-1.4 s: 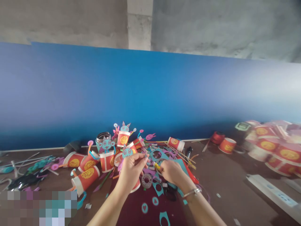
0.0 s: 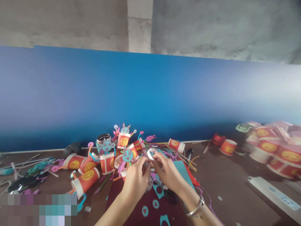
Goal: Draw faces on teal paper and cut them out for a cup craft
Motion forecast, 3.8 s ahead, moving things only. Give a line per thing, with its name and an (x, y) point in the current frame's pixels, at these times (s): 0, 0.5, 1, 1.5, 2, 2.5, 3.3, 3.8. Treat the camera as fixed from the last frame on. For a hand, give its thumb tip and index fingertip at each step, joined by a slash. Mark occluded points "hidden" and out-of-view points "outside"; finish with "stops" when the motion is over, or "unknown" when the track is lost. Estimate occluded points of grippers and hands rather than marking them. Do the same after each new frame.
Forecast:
small white tape roll: (151, 154) (150, 157) (158, 161) hidden hidden hidden hidden hidden
small teal paper cutout: (146, 161) (147, 160) (144, 155) (147, 157) (152, 162) hidden hidden (150, 158)
left hand: (150, 164)/(153, 162) (149, 162)/(149, 166) (142, 153)/(145, 156) (144, 155)/(150, 157) (141, 152)/(143, 149) (147, 157)/(150, 153) (146, 158)/(149, 153) (149, 158)/(149, 161)
right hand: (153, 161)/(153, 165) (152, 163)/(153, 169) (160, 165)/(158, 168) (153, 155)/(153, 160) (154, 158)/(155, 163) (146, 165)/(147, 171) (145, 164)/(146, 168) (150, 162)/(151, 168)

